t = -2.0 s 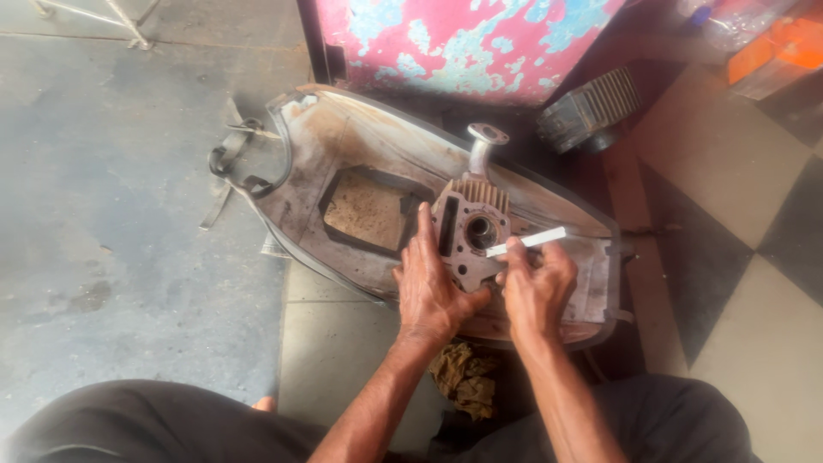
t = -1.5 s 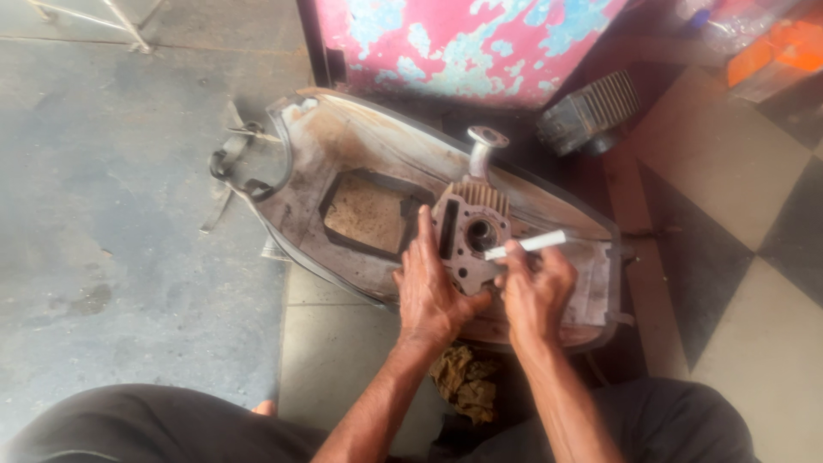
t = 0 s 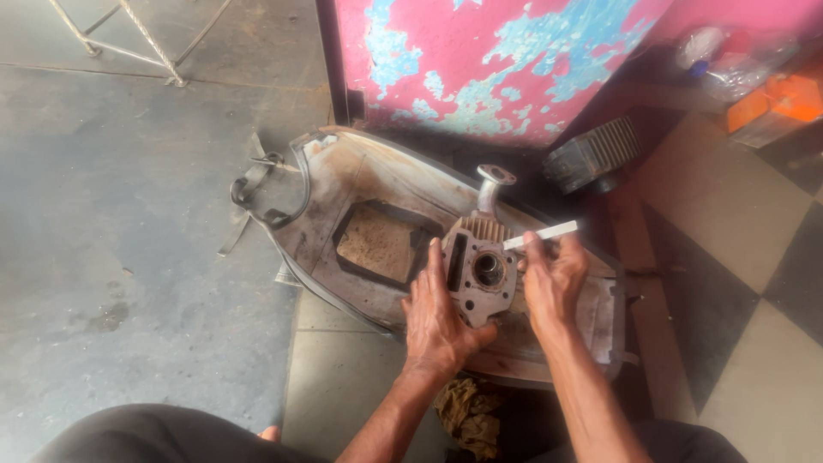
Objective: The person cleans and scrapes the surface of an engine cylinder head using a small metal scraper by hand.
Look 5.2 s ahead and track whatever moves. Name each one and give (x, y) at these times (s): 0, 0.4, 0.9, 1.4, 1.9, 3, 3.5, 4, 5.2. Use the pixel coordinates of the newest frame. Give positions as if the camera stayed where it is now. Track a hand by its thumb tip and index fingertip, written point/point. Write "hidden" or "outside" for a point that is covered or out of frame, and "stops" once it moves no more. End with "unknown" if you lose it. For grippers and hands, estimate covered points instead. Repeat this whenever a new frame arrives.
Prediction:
small flat metal scraper blade: (540, 235) (501, 242) (496, 246) (496, 248) (496, 243) (495, 249) (490, 251) (543, 272) (522, 280)
right hand: (524, 232)/(529, 239) (491, 243)/(494, 242) (487, 252)/(486, 246) (485, 254)/(484, 249) (487, 246)/(487, 248) (486, 257)/(481, 250) (482, 263)/(482, 254) (527, 270)/(531, 277) (507, 271)/(510, 279)

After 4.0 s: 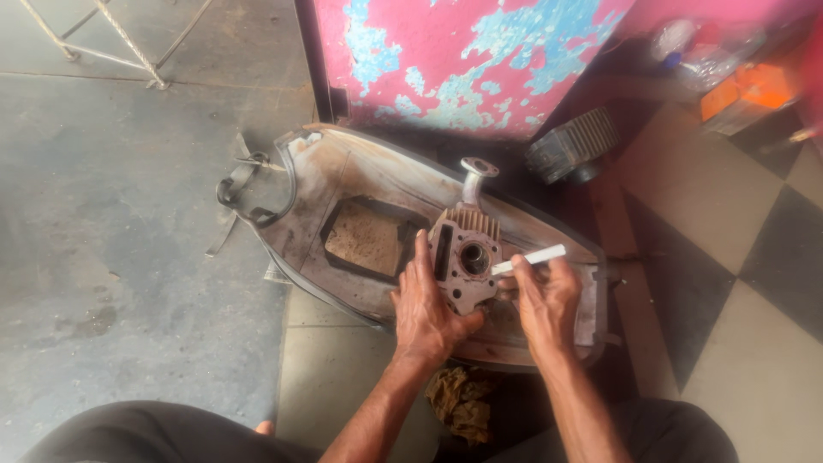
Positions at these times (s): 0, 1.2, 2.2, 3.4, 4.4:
small flat metal scraper blade: (529, 260) (508, 269) (504, 265) stops
right hand: (513, 259)/(517, 266) (494, 260)/(496, 268) (494, 264)/(497, 262) (493, 255)/(494, 257) (489, 256)/(490, 260)

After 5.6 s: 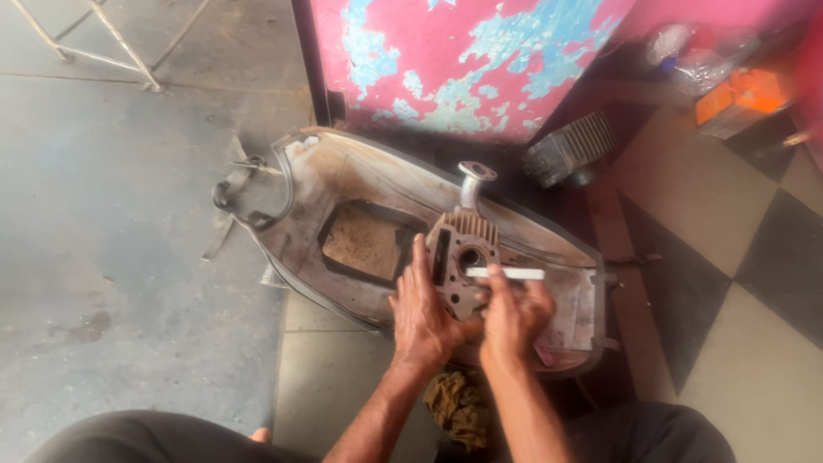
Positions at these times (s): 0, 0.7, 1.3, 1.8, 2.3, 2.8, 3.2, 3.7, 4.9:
small flat metal scraper blade: (505, 273) (515, 236) (505, 223) (490, 224) (485, 234) (481, 232) (483, 249) (529, 249) (522, 259)
right hand: (491, 269)/(496, 264) (506, 237)/(502, 238) (493, 221)/(489, 221) (479, 226)/(477, 225) (477, 240)/(474, 241) (475, 245)/(471, 244) (474, 253)/(471, 254) (519, 250)/(517, 251) (506, 259)/(507, 264)

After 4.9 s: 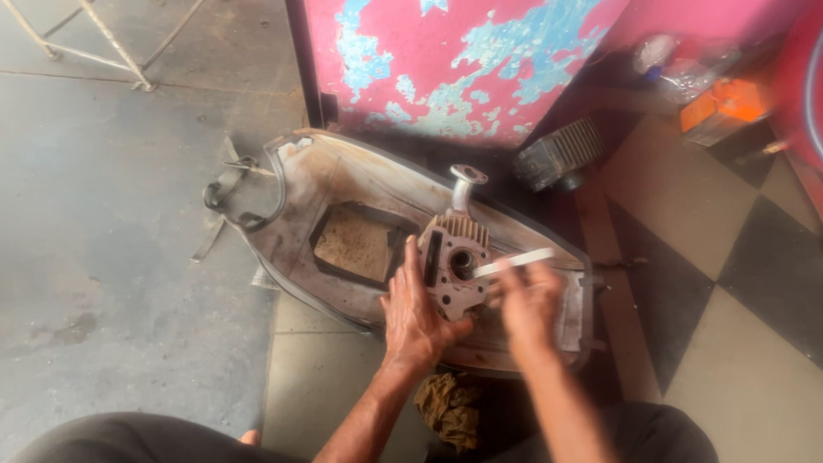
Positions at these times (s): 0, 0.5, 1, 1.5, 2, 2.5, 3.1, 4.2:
small flat metal scraper blade: (513, 262) (505, 253) (502, 256) (501, 261) (510, 255) (501, 243) (480, 241) (557, 269)
left hand: (465, 327)/(406, 236) (468, 327)/(407, 237) (467, 326)/(407, 236) (464, 329)/(406, 238) (468, 330)/(407, 241) (470, 330)/(405, 241) (465, 329)/(406, 240) (416, 240)/(402, 241)
right hand: (498, 263)/(498, 268) (493, 260)/(491, 262) (492, 262)/(487, 266) (489, 268)/(487, 275) (496, 251)/(495, 260) (479, 243)/(479, 250) (473, 246)/(472, 246) (548, 273)/(550, 270)

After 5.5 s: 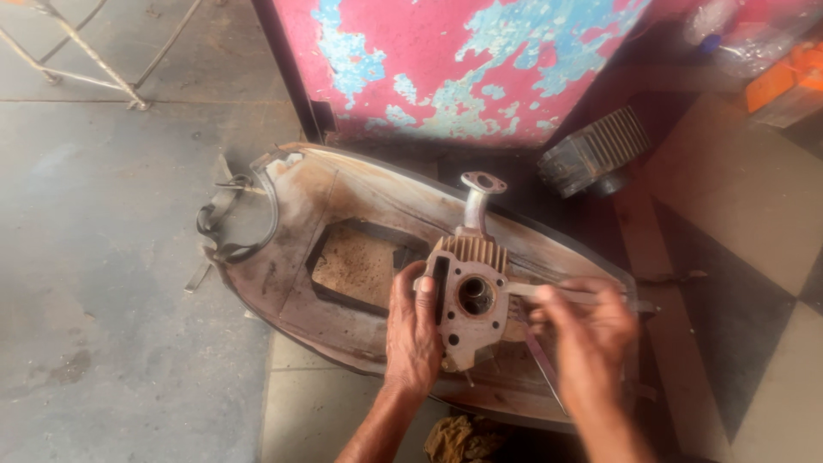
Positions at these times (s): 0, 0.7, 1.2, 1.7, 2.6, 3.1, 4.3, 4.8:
small flat metal scraper blade: (553, 293) (530, 283) (547, 270) (525, 268) (477, 351) (470, 357) (461, 357) (475, 358)
finned engine cylinder head with intake pipe: (469, 292) (469, 289) (476, 298) (465, 321) (435, 320) (443, 322) (444, 324) (455, 318)
left hand: (422, 277)/(424, 266) (442, 278)/(422, 264) (449, 286)/(434, 286) (429, 289)/(398, 302) (411, 227)/(408, 229) (420, 232)/(424, 239) (422, 230)/(423, 233) (470, 257)/(397, 209)
right hand: (544, 295)/(557, 281) (540, 301)/(540, 281) (545, 290)/(537, 299) (533, 285)/(520, 296) (490, 367)/(478, 346) (465, 369)/(459, 345) (460, 369)/(454, 347) (462, 361)/(455, 339)

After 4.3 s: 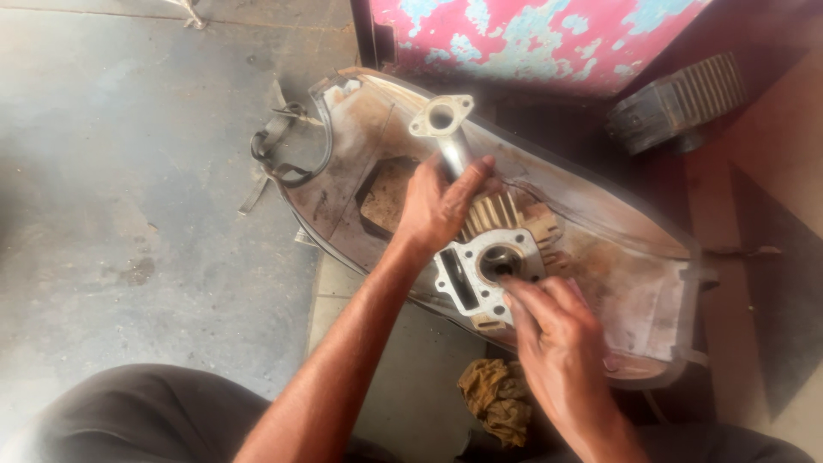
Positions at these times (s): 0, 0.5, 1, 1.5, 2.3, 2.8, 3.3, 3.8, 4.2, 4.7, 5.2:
small flat metal scraper blade: (512, 291) (527, 292) (547, 288) (542, 272) (540, 255) (528, 252) (531, 257) (522, 251) (521, 249) (546, 222) (543, 218)
finned engine cylinder head with intake pipe: (495, 258) (508, 253) (526, 247) (516, 245) (509, 221) stops
left hand: (484, 158)/(482, 166) (534, 189)/(457, 137) (540, 221)/(486, 134) (545, 232)/(501, 161) (501, 180)/(467, 154) stops
right hand: (509, 302)/(506, 280) (513, 294)/(509, 271) (531, 278)/(530, 257) (529, 268)/(529, 246) (524, 253)/(520, 237) (522, 254)/(517, 238) (519, 254)/(515, 240) (527, 250)/(519, 231) (521, 252)/(514, 233) (550, 233)/(546, 218) (543, 231)/(537, 213)

